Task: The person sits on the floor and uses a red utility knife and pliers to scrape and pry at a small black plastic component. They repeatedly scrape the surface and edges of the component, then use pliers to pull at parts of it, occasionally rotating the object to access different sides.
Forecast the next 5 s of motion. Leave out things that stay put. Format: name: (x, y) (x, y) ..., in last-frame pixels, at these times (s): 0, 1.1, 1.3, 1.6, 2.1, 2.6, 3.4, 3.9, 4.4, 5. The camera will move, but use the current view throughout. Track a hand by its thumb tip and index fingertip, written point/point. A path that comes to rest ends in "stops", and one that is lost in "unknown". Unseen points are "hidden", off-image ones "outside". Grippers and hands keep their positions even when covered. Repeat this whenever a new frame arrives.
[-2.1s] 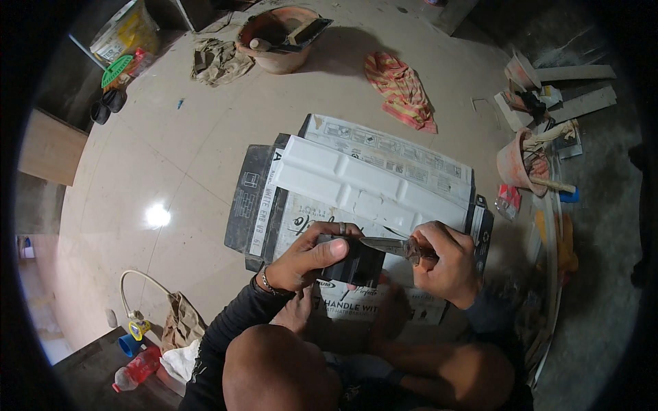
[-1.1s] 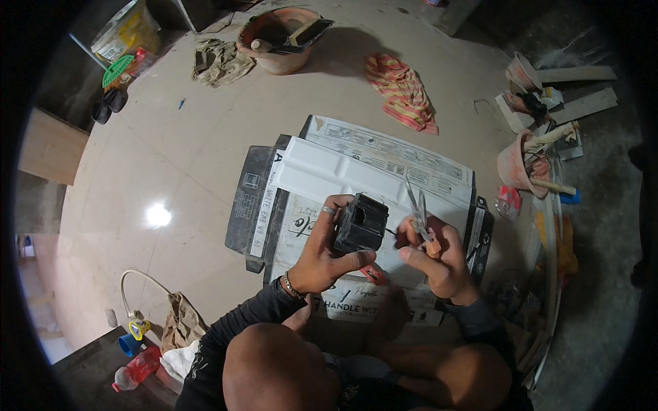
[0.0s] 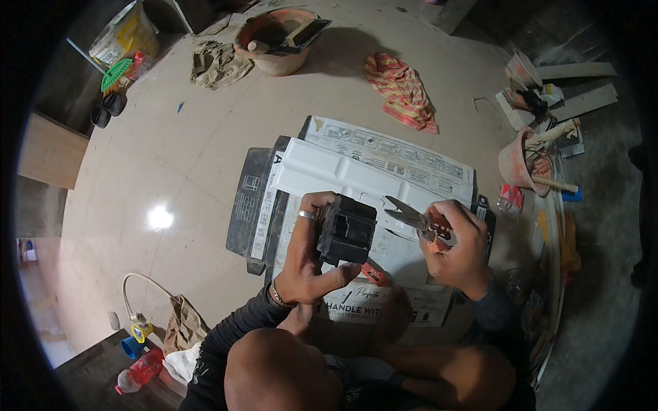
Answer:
small black plastic box: (347, 230) (343, 232) (344, 230) (353, 233) (351, 233) (359, 235) (357, 233) (363, 237) (347, 232) (355, 243)
orange-handled scissors: (424, 225) (428, 223) (414, 233) (409, 236) (414, 234) (407, 240) (408, 234) (407, 239) (441, 220) (411, 243)
left hand: (354, 271)/(339, 200) (341, 269)/(339, 205) (348, 269)/(341, 204) (356, 272)/(345, 202) (355, 270)/(344, 204) (369, 272)/(350, 204) (361, 271)/(352, 208) (360, 273)/(353, 206) (356, 258)/(327, 204) (361, 266)/(352, 208)
right hand: (431, 238)/(431, 215) (418, 239)/(426, 226) (421, 244)/(425, 224) (421, 244)/(423, 227) (417, 246)/(419, 229) (418, 245)/(420, 226) (411, 243)/(416, 226) (409, 244)/(416, 229) (421, 232)/(434, 227) (419, 255)/(423, 229)

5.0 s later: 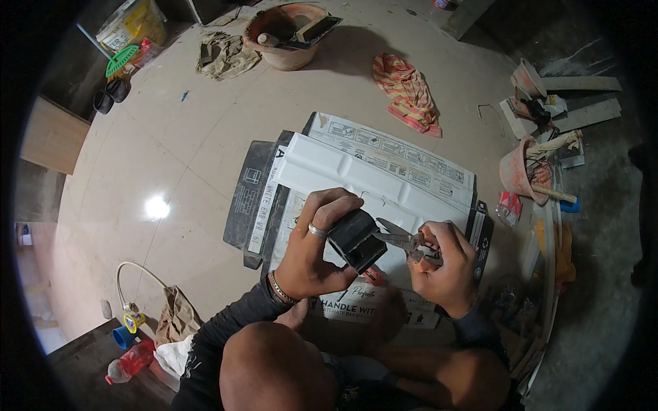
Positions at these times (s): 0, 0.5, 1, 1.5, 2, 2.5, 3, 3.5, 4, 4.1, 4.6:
small black plastic box: (357, 240) (353, 236) (347, 206) (359, 211) (363, 212) (347, 201) (334, 196) (337, 193) (340, 194) (339, 194) (346, 202)
orange-handled scissors: (411, 244) (423, 240) (405, 247) (400, 248) (423, 234) (397, 245) (394, 244) (393, 236) stops
left hand: (360, 264)/(356, 205) (355, 251)/(350, 195) (351, 233)/(339, 204) (365, 239)/(360, 223) (369, 235)/(357, 220) (362, 233)/(363, 220) (345, 237)/(361, 215) (347, 238)/(367, 210) (348, 238)/(365, 215) (348, 237)/(366, 215) (358, 245)/(370, 220)
right hand: (418, 256)/(424, 230) (416, 248)/(428, 232) (399, 257)/(415, 245) (399, 255)/(411, 242) (403, 246)/(417, 236) (391, 257)/(408, 253) (389, 258)/(407, 263) (387, 253)/(406, 258) (392, 253)/(403, 257) (392, 254)/(404, 257) (395, 259)/(399, 253)

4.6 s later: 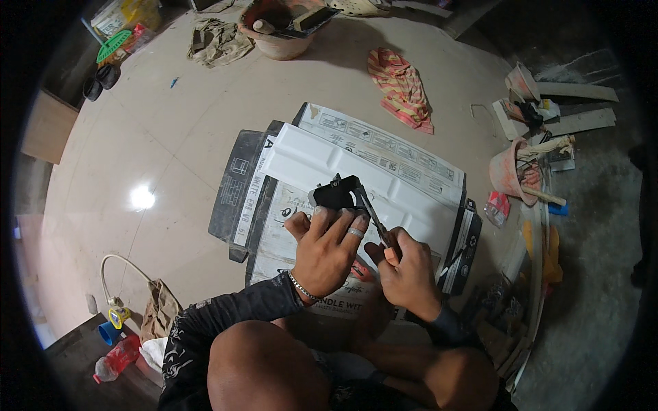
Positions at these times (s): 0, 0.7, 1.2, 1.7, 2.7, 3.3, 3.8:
small black plastic box: (336, 195) (340, 195) (343, 195) (358, 221) (364, 212) (343, 239) (339, 250)
orange-handled scissors: (381, 230) (380, 229) (398, 232) (428, 227) (410, 222) (404, 234) (399, 243)
left hand: (348, 240)/(361, 215) (347, 238)/(362, 215) (333, 229)/(353, 215) (351, 246)/(343, 232) (365, 237)/(344, 236) (338, 243)/(319, 242) (334, 253)/(313, 247)
right hand: (385, 255)/(389, 249) (375, 254)/(386, 246) (391, 246)/(404, 250) (410, 240)/(421, 235) (402, 232)/(417, 222) (421, 243)/(417, 222) (417, 248)/(415, 232)

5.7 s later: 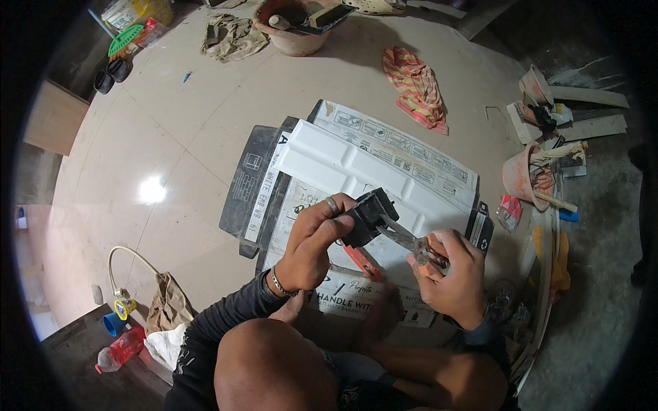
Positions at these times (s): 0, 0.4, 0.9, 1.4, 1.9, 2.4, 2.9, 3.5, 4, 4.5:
small black plastic box: (368, 217) (373, 205) (369, 207) (371, 203) (370, 204) (368, 204) (370, 203) (363, 214) (353, 217) (355, 216)
orange-handled scissors: (418, 248) (420, 244) (418, 242) (419, 239) (415, 238) (414, 237) (421, 238) (471, 219) (429, 245) (416, 251)
left hand: (350, 216)/(359, 225) (364, 233)/(370, 220) (364, 239)/(370, 220) (370, 239)/(371, 216) (370, 238)/(370, 216) (369, 241)/(365, 216) (370, 241)/(369, 217) (346, 223)/(352, 216) (331, 193)/(363, 195) (345, 220)/(323, 233)
right hand: (416, 257)/(431, 239) (428, 256)/(437, 234) (434, 250)/(437, 236) (427, 244)/(438, 232) (428, 245)/(432, 233) (431, 244)/(433, 230) (433, 249)/(438, 230) (442, 226)/(447, 235) (408, 260)/(420, 252) (398, 266)/(413, 256)

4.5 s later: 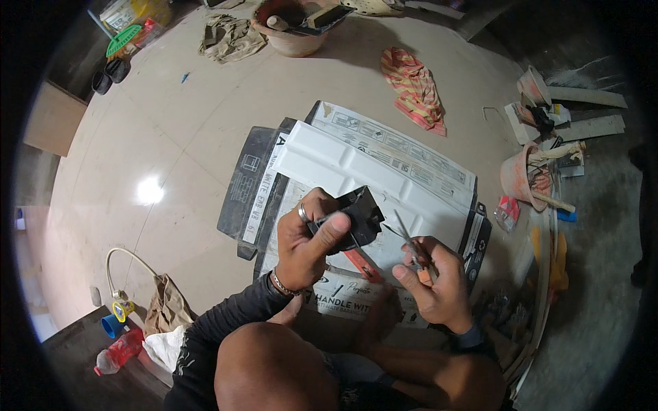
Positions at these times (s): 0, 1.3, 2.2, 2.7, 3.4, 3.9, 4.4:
small black plastic box: (354, 218) (361, 221) (340, 233) (313, 229) (336, 230) (336, 235) (324, 225)
orange-handled scissors: (414, 252) (394, 244) (364, 249) (371, 246) (362, 245) stops
left hand: (344, 221)/(321, 234) (368, 235)/(333, 238) (345, 232)/(329, 249) (305, 214)/(289, 236) (340, 237)/(307, 245) (338, 247)/(304, 252) (317, 217)/(296, 237)
right hand: (397, 267)/(411, 257) (383, 256)/(399, 258) (355, 269)/(370, 268) (362, 274)/(361, 264) (366, 261)/(372, 252) (365, 265)/(374, 254) (360, 264)/(370, 266)

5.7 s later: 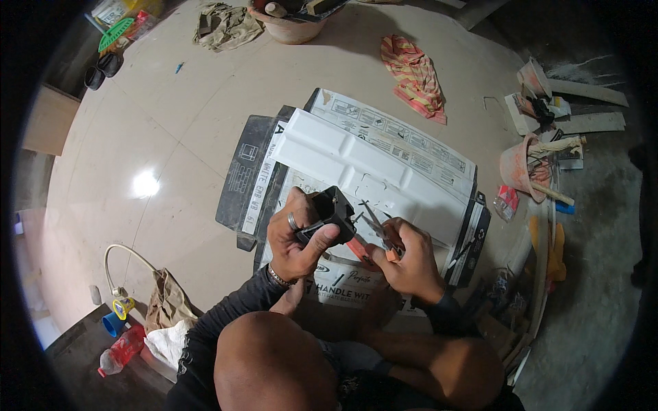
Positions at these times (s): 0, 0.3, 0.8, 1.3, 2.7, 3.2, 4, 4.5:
small black plastic box: (330, 216) (333, 220) (311, 208) (357, 244) hidden hidden hidden hidden
orange-handled scissors: (383, 234) (375, 249) (433, 214) (401, 229) (461, 192) (474, 219) (482, 221) (482, 221)
left hand: (338, 229)/(304, 237) (346, 240)/(317, 237) (333, 213)/(306, 211) (354, 233)/(365, 231) unknown
right hand: (373, 247)/(387, 239) (367, 256)/(381, 250) (408, 219)/(412, 228) (366, 256)/(383, 236) (470, 194)/(465, 188) (480, 225)/(474, 221) (458, 226)/(467, 228) (447, 238)/(456, 234)

